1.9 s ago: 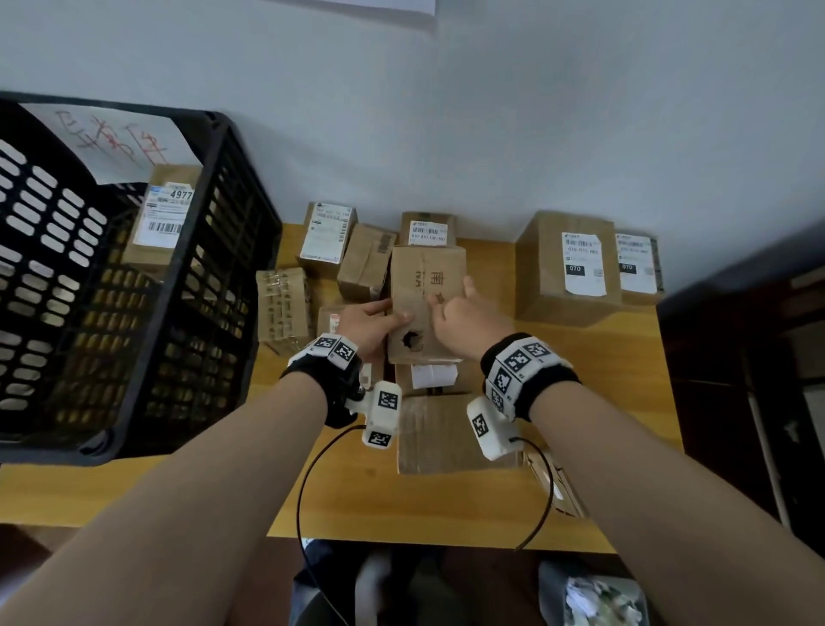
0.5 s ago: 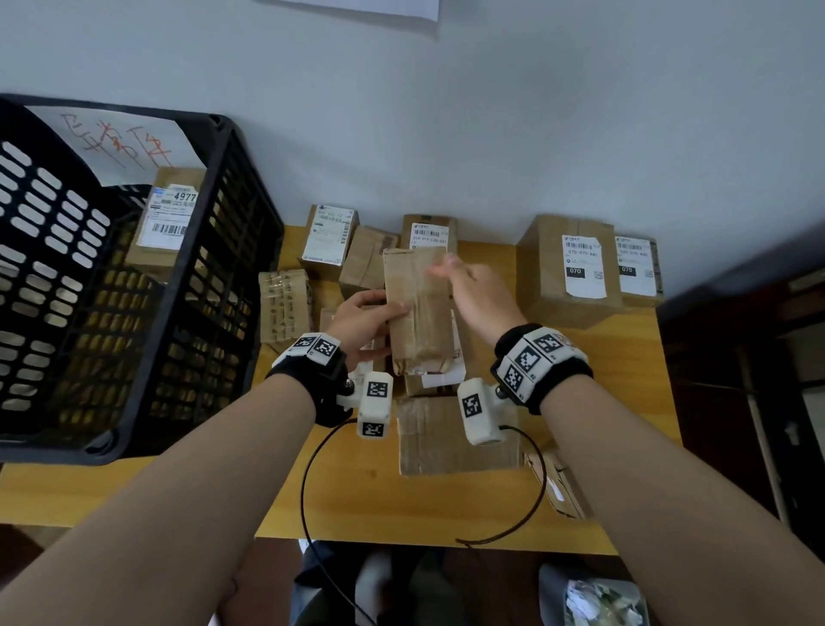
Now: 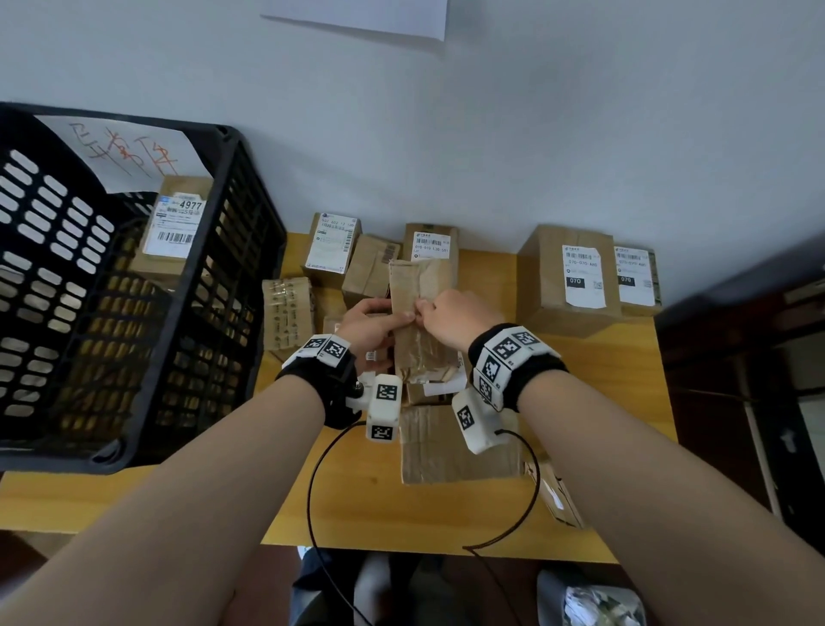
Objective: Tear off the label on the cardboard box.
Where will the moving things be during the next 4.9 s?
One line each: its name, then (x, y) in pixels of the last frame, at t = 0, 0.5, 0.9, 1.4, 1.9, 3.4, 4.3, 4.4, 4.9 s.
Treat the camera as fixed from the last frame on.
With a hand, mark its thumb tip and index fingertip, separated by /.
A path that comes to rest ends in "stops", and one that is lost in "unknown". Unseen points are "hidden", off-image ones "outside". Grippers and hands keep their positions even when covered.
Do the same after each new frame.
cardboard box with a hole and worn label: (424, 318) (424, 316) (438, 320) (437, 317) (439, 316) (423, 312) (445, 297) (451, 302) (450, 304)
left hand: (416, 318)/(400, 309) (409, 300)/(400, 326) (425, 319)/(399, 311) (421, 326)/(403, 315) (416, 316)/(404, 316) (413, 312)/(395, 301) (429, 282)/(412, 280) (441, 283)/(423, 281) (440, 291)/(424, 293)
right hand: (423, 294)/(430, 321) (470, 284)/(438, 308) (479, 279)/(461, 307) (442, 303)/(439, 312) (445, 298)/(438, 324) (437, 277)/(432, 306) (489, 244)/(480, 284) (480, 237)/(468, 281) (452, 275)/(466, 318)

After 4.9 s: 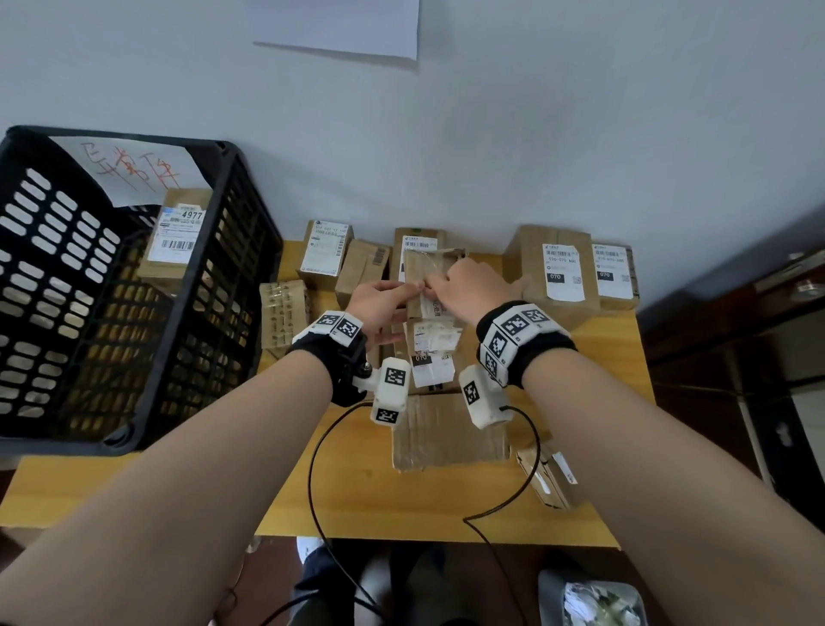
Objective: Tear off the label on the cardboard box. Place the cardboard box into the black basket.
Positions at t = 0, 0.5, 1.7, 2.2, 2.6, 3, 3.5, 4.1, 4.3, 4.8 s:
cardboard box with a hole and worn label: (433, 297) (438, 298) (432, 295) (436, 290) (433, 288) (443, 251) outside outside outside outside
left hand: (423, 285)/(410, 289) (427, 290)/(413, 282) (419, 278)/(407, 272) (427, 272)/(415, 266) (420, 276)/(409, 275) (412, 225)/(421, 239) outside outside outside outside
right hand: (433, 269)/(448, 309) (488, 247)/(473, 276) (436, 259)/(446, 291) (438, 260)/(456, 284) (453, 237)/(451, 273) (477, 193)/(453, 246) outside outside outside outside

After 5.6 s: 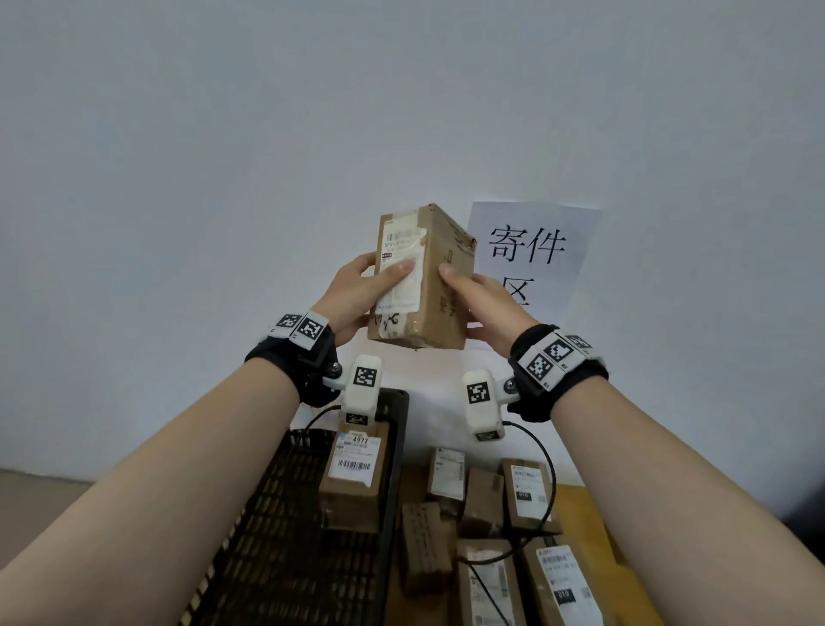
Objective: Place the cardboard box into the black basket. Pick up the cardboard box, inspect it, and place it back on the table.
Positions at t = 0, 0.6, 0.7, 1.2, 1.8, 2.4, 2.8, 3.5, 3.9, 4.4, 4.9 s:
cardboard box with a hole and worn label: (424, 276) (316, 413) (304, 416) (297, 451) (311, 476) stops
cardboard box with green tape: (528, 494) (528, 494) (528, 494) (528, 494) (528, 494) (528, 494) (528, 494) (528, 494) (534, 496) (557, 471) (579, 407)
left hand: (408, 262)/(394, 259) (296, 406)/(298, 397) (283, 409)/(284, 402) (277, 458)/(278, 441) (293, 485)/(293, 472) (293, 487)/(296, 485) (340, 421)/(348, 410) (527, 483)/(535, 478) (536, 501)/(519, 493) (549, 475)/(541, 474) (557, 385)/(558, 389)
right hand: (439, 269)/(442, 279) (325, 403)/(321, 410) (315, 409)/(309, 413) (305, 433)/(304, 443) (331, 446)/(334, 440) (336, 447)/(343, 441) (387, 420)/(379, 422) (572, 483)/(566, 483) (551, 497)/(547, 508) (586, 467)/(579, 476) (607, 357)/(600, 374)

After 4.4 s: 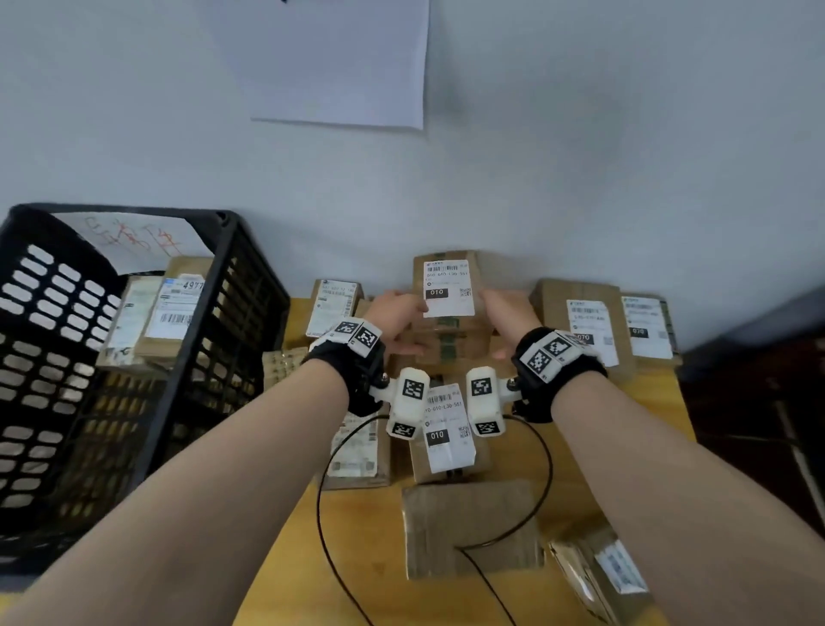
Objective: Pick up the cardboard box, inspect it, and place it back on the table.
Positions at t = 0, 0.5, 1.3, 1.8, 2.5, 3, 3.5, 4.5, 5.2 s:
cardboard box with green tape: (450, 301) (389, 222) hidden hidden hidden hidden hidden hidden hidden
left hand: (428, 311)/(425, 308) (307, 180)/(302, 189) unknown
right hand: (482, 296)/(476, 307) (394, 85)/(427, 143) unknown

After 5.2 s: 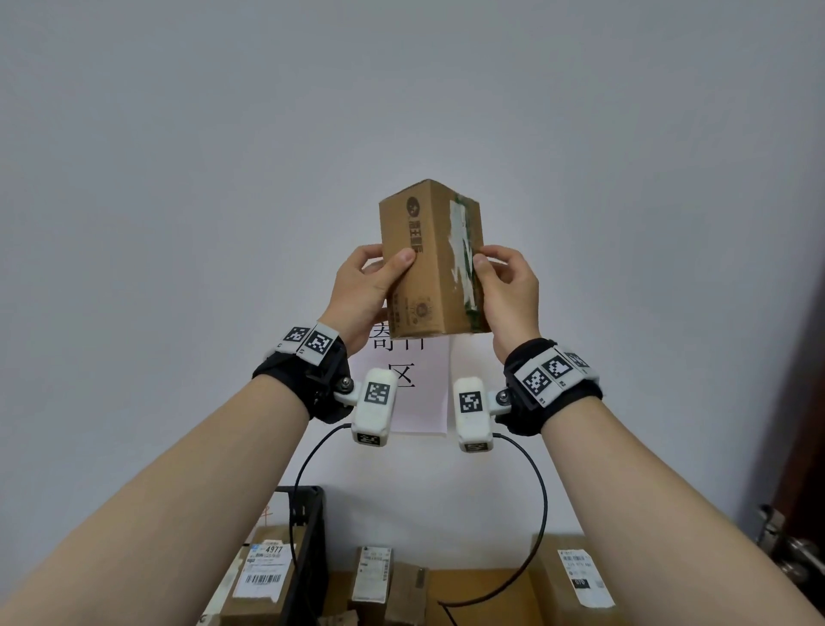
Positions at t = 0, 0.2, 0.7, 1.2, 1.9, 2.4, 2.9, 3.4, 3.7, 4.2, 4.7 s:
cardboard box with green tape: (432, 259) (431, 260) (441, 262) (436, 271) (444, 270) (438, 279) (440, 261) (436, 274) (431, 263) (432, 280) (444, 285)
left hand: (408, 251)/(398, 254) (410, 248)/(399, 249) (394, 245)/(406, 244) (382, 253)/(402, 243) (393, 256)/(408, 254) (395, 256)/(405, 264) (390, 248)/(412, 260) (403, 260)/(405, 255) (395, 261)/(400, 262) (396, 273)/(401, 263) (422, 271)/(417, 308)
right hand: (479, 255)/(483, 248) (472, 260)/(462, 246) (476, 262)/(454, 246) (478, 260)/(456, 262) (484, 253)/(467, 262) (480, 261)/(457, 267) (480, 248)/(458, 266) (479, 261)/(460, 251) (485, 261)/(466, 266) (478, 269)/(465, 276) (492, 265)/(482, 264)

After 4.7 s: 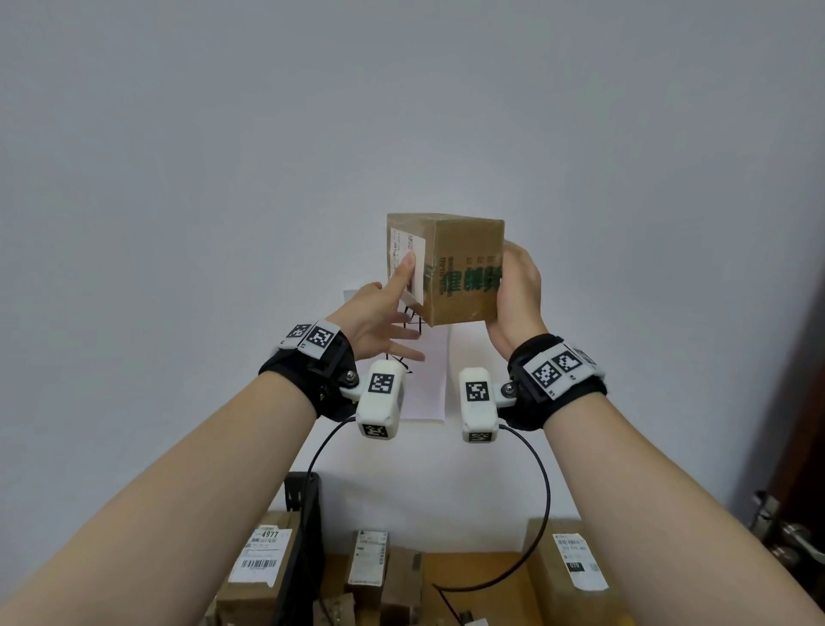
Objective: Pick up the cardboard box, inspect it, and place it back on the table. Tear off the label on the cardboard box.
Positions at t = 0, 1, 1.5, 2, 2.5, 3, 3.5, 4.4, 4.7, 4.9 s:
cardboard box with green tape: (445, 268) (468, 561) (468, 613) (467, 615) (472, 614) (472, 613) (473, 614) (475, 610) outside (477, 624)
left hand: (423, 253)/(416, 292) (458, 560)/(427, 546) (459, 621)/(433, 612) (456, 625)/(432, 616) (465, 620)/(443, 623) (456, 610)/(441, 599) (458, 609)/(442, 598) (462, 589)/(435, 618) (465, 623)/(434, 618) (465, 621)/(435, 619)
right hand: (496, 247)/(485, 247) (493, 544)/(487, 555) (464, 596)/(471, 622) (463, 607)/outside (477, 562)/(469, 566) (484, 562)/(475, 577) (467, 577)/(476, 602) (496, 572)/(484, 578) (498, 586)/(490, 596) (483, 558)/(471, 589)

